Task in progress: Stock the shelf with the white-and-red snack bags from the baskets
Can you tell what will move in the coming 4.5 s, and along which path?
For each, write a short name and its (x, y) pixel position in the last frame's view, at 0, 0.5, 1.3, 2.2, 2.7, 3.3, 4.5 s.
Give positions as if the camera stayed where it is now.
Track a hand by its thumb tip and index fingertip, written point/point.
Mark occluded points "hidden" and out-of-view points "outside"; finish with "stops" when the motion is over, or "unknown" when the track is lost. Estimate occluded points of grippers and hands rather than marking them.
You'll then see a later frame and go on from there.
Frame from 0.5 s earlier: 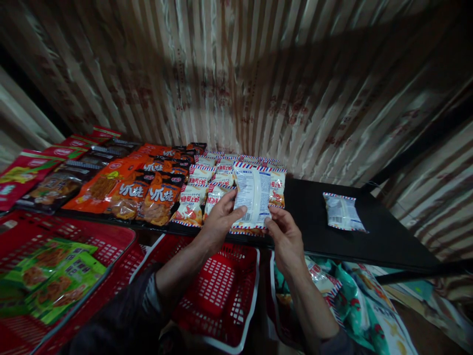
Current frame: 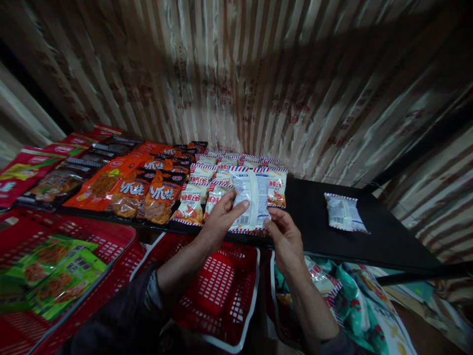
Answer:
white-and-red snack bag: (249, 200) (244, 203) (243, 209) (242, 203) (241, 200) (242, 206) (264, 201)
left hand: (251, 201)/(247, 191) (246, 198)/(244, 195) (228, 183)/(227, 192) (222, 181)/(220, 189) (222, 181)/(220, 188) (227, 183)/(226, 193) (256, 212)/(254, 208)
right hand: (264, 219)/(268, 212) (260, 220)/(264, 214) (263, 220)/(265, 214) (248, 227)/(249, 222) (252, 225)/(261, 213) (239, 236)/(251, 208) (276, 210)/(268, 205)

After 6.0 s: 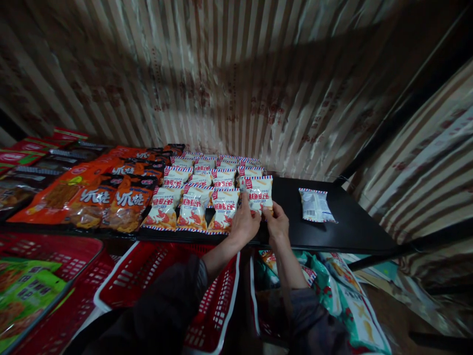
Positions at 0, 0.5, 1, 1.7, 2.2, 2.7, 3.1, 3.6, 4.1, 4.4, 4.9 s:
white-and-red snack bag: (272, 262) (272, 262) (272, 262) (272, 262) (272, 262) (272, 262) (272, 262) (297, 275) (305, 284) (308, 290) (322, 303)
left hand: (258, 213)/(247, 192) (258, 210)/(247, 192) (259, 209)/(248, 194) (258, 210)/(246, 195) (258, 210)/(248, 197) (276, 253)/(287, 249) (279, 275)/(279, 261) (272, 260)/(270, 248) (275, 267)/(279, 264) (277, 273)/(279, 272) (281, 277)/(285, 278)
right hand: (264, 206)/(266, 200) (261, 207)/(264, 201) (259, 209)/(265, 198) (258, 208)/(269, 196) (258, 209)/(265, 196) (292, 216)/(288, 216) (306, 265)/(302, 267) (292, 272)/(285, 256) (299, 278)/(292, 267) (303, 284)/(293, 270) (310, 285)/(301, 273)

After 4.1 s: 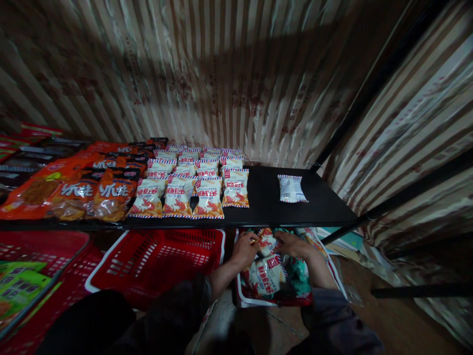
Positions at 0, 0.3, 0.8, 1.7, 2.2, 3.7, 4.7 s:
white-and-red snack bag: (266, 243) (267, 246) (272, 248) (226, 206) (211, 207) (210, 180) (177, 194)
left hand: (256, 245)/(259, 242) (257, 250)/(259, 248) (260, 252)/(263, 252) (230, 205)/(226, 197) (223, 210)/(222, 197) (200, 188)/(199, 184) (177, 173)/(180, 176)
right hand: (276, 252)/(271, 244) (279, 256)/(271, 246) (284, 256)/(277, 247) (235, 211)/(238, 201) (235, 189)/(237, 191) (245, 183)/(250, 190) (189, 226)/(196, 231)

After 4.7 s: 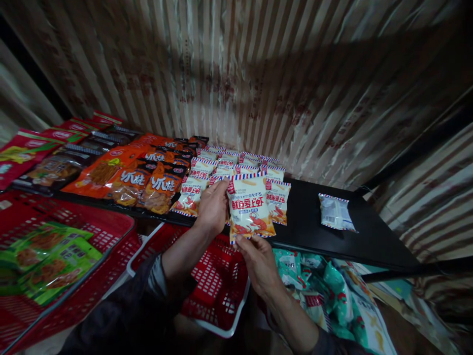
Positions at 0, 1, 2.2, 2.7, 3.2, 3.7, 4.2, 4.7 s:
white-and-red snack bag: (250, 207) (248, 217) (277, 228) (268, 218) (268, 204) (273, 201) (263, 190) (264, 190)
left hand: (231, 177)/(233, 181) (239, 180)/(238, 191) (282, 229)/(278, 218) (272, 214)/(268, 206) (266, 203)/(262, 198) (271, 216)/(265, 213) (256, 201)/(253, 203) (261, 200)/(257, 201)
right hand: (237, 235)/(239, 240) (274, 214)/(263, 211) (295, 203)/(289, 210) (292, 203)/(281, 200) (276, 210)/(271, 207) (284, 208)/(280, 209) (279, 209)/(279, 207) (276, 211)/(277, 207)

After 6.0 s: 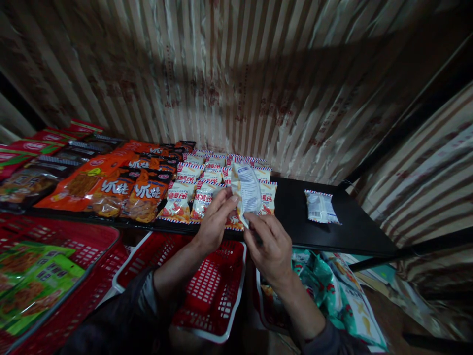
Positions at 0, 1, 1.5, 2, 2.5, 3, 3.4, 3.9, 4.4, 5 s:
white-and-red snack bag: (246, 193) (267, 228) (258, 233) (253, 235) (244, 216) (248, 210) (247, 211) (247, 211) (253, 208) (243, 197)
left hand: (239, 197)/(241, 193) (265, 237)/(268, 222) (256, 213)/(259, 211) (250, 206)/(249, 216) (234, 191)/(234, 199) (239, 194)/(239, 199) (247, 201)/(246, 201) (246, 200)/(246, 199) (255, 210)/(254, 206) (248, 202)/(243, 196)
right hand: (250, 227)/(240, 215) (287, 199)/(284, 206) (274, 203)/(272, 207) (271, 203)/(267, 209) (255, 211)/(248, 203) (259, 207)/(254, 203) (258, 208)/(254, 203) (258, 207)/(254, 203) (265, 205)/(260, 201) (254, 214)/(252, 200)

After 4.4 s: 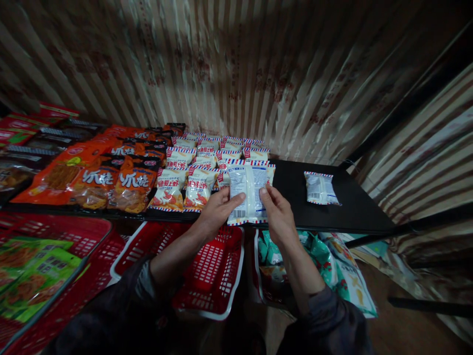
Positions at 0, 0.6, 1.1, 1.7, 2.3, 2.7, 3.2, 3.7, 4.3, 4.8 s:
white-and-red snack bag: (248, 192) (236, 181) (243, 178) (257, 177) (274, 170) (263, 186) (263, 187) stops
left hand: (250, 195)/(249, 191) (242, 186)/(238, 181) (231, 182)/(234, 180) (243, 196)/(244, 179) (258, 187)/(267, 170) (253, 205)/(260, 188) (257, 212)/(259, 192) (261, 214)/(260, 189) stops
right hand: (261, 189)/(256, 185) (250, 199)/(247, 185) (235, 208)/(253, 177) (266, 196)/(261, 183) (284, 185)/(280, 177) (273, 197)/(270, 192) (271, 203)/(268, 198) (269, 198)/(274, 185) (268, 194)/(271, 185) (269, 193)/(270, 183)

